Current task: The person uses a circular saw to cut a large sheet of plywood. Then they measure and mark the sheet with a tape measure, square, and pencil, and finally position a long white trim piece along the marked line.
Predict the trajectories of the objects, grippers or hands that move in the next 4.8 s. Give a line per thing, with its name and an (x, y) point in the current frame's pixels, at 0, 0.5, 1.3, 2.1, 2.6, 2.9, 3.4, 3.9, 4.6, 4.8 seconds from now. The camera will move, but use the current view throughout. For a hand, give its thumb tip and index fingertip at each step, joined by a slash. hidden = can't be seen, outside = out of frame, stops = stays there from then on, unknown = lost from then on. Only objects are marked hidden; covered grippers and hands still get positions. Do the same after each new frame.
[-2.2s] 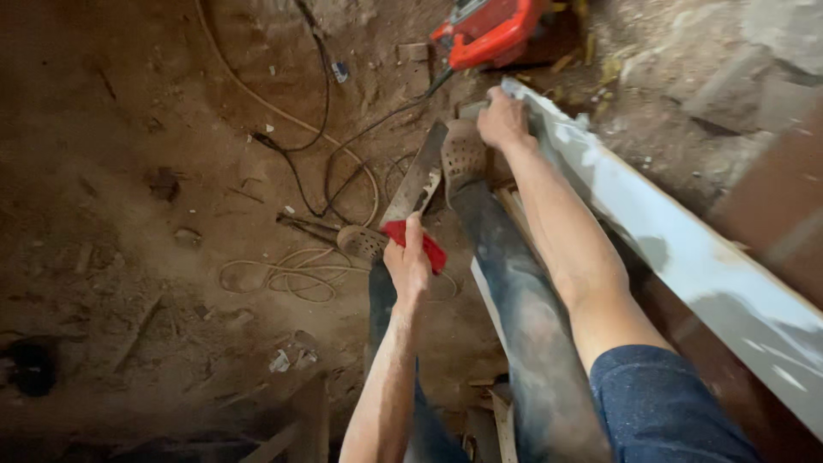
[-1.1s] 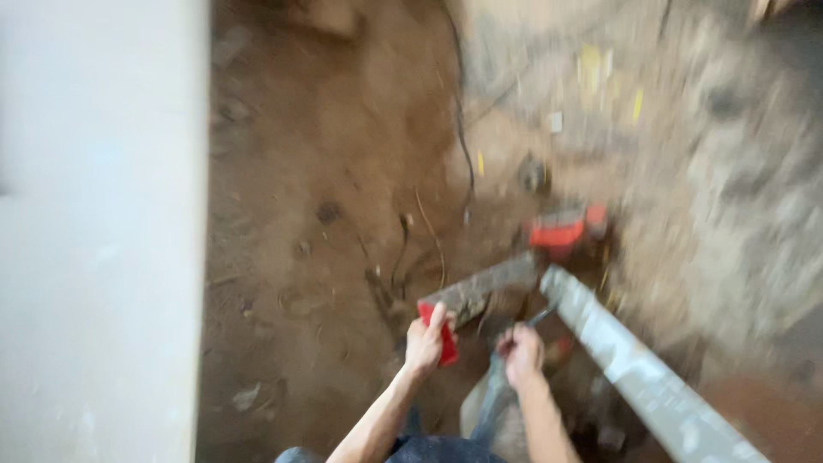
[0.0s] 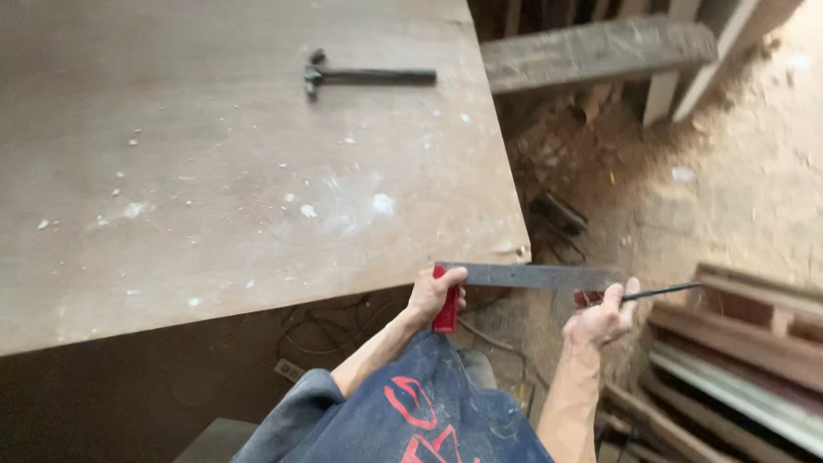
steel try square with red handle: (508, 275) (417, 237) (450, 230) (458, 231) (452, 217) (456, 220) (464, 257) stops
black pencil: (653, 292) (475, 142) (437, 142) (442, 147) (436, 145) (431, 136) (467, 224) (447, 227) stops
left hand: (462, 270)/(460, 281) (391, 267)/(389, 274) (455, 269)/(454, 274) (471, 271)/(462, 276) (470, 262)/(457, 276) (461, 265)/(461, 268) (461, 272)/(470, 270) (461, 269)/(457, 266) stops
right hand: (616, 288)/(628, 275) (475, 170)/(470, 165) (449, 153)/(448, 160) (451, 155)/(443, 158) (451, 155)/(442, 154) (451, 152)/(448, 167) (462, 254)/(457, 255) (453, 257)/(451, 256) stops

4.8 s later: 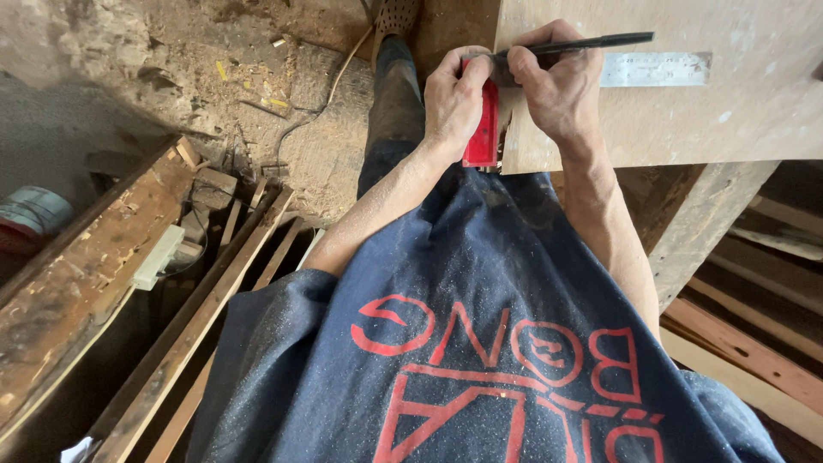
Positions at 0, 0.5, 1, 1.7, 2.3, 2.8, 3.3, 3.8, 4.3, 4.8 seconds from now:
steel try square with red handle: (504, 72) (506, 72) (598, 71) (513, 71) (501, 73) stops
black pencil: (579, 45) (588, 54) (531, 73) (580, 60) (579, 52) stops
right hand: (516, 50)/(519, 52) (545, 31)/(536, 20) (500, 46)/(529, 22) (548, 39)/(552, 17) (516, 54)/(518, 44) (511, 52)/(513, 46) (511, 56)/(513, 56) stops

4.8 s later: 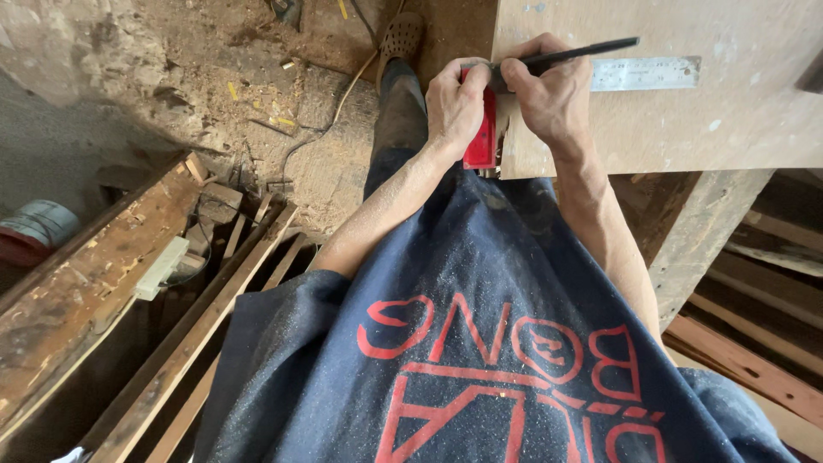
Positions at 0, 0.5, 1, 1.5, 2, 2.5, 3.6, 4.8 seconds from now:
steel try square with red handle: (498, 80) (497, 79) (497, 78) (555, 76) (567, 73) (569, 71) (561, 71) (555, 66)
black pencil: (570, 54) (569, 55) (568, 52) (658, 106) (670, 151) (693, 154) (717, 115) (706, 104)
left hand: (482, 69)/(486, 68) (481, 69)/(487, 68) (481, 68)/(486, 66) (479, 67)/(484, 66) (475, 63)/(480, 62) (476, 63)/(481, 61) (475, 64)/(476, 61) (464, 59)/(464, 55)
right hand: (510, 62)/(512, 62) (509, 57)/(511, 57) (512, 63)/(514, 63) (602, 81)/(603, 83) (632, 123)/(632, 123) (661, 121)/(666, 113) (708, 81)/(707, 69) (701, 67)/(698, 67)

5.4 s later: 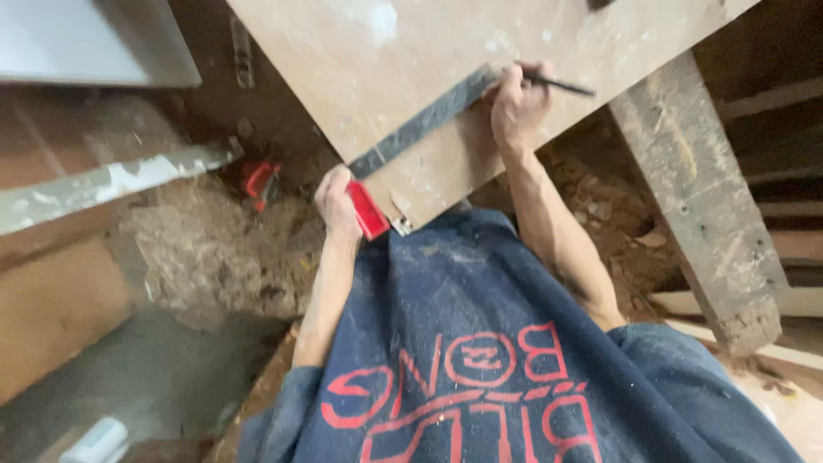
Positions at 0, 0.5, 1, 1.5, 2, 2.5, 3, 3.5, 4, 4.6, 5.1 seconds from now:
steel try square with red handle: (409, 134) (368, 124) (255, 110) (164, 68) outside outside outside outside outside outside outside
black pencil: (553, 84) (557, 177) (370, 125) (204, 39) outside outside outside outside outside outside outside
left hand: (341, 178)/(348, 176) (304, 173)/(311, 171) (199, 151)/(209, 148) (126, 124)/(139, 117) outside outside outside outside outside outside outside
right hand: (515, 73)/(514, 73) (522, 151)/(524, 147) (333, 112)/(336, 113) (166, 46)/(175, 47) outside outside outside outside outside outside outside

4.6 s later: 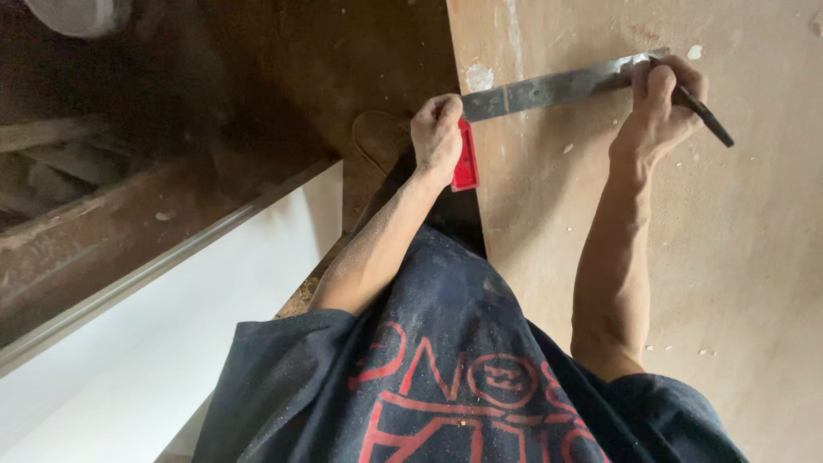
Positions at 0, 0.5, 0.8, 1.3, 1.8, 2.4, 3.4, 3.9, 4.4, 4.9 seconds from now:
steel try square with red handle: (543, 90) (534, 91) (531, 89) (524, 89) (522, 95) (527, 90) (603, 134) (579, 186) (577, 186) (593, 154)
black pencil: (694, 105) (703, 106) (699, 102) (687, 95) (682, 103) (694, 151) (642, 108) (646, 94) (660, 81) (690, 65)
left hand: (455, 98)/(459, 98) (450, 100)/(453, 97) (446, 99)/(448, 98) (445, 97)/(449, 96) (446, 98)/(450, 96) (441, 102)/(446, 99) (523, 255)/(520, 234) (520, 158)/(535, 104) (520, 156)/(534, 102) (524, 157)/(541, 103)
right hand: (664, 69)/(664, 63) (682, 69)/(680, 67) (684, 67)/(682, 62) (677, 60)/(673, 57) (674, 62)/(671, 63) (695, 107)/(673, 103) (607, 122)/(608, 136) (631, 113)/(628, 125) (635, 112)/(628, 128) (664, 90)/(656, 107)

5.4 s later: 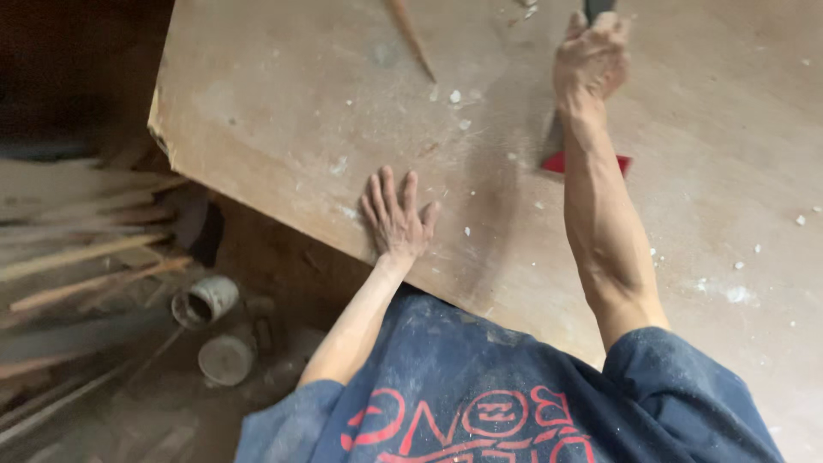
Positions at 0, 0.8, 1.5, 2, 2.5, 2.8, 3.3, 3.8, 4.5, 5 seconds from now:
black pencil: (592, 10) (544, 181) (509, 308) (597, 277) (660, 418) outside outside outside outside outside
long white and grey trim board: hidden hidden outside outside outside outside outside outside outside (731, 453)
left hand: (434, 210)/(410, 177) (394, 214)/(388, 174) (507, 203)/(515, 171) (605, 281)/(589, 285) (653, 426)/(643, 418) outside outside outside outside outside

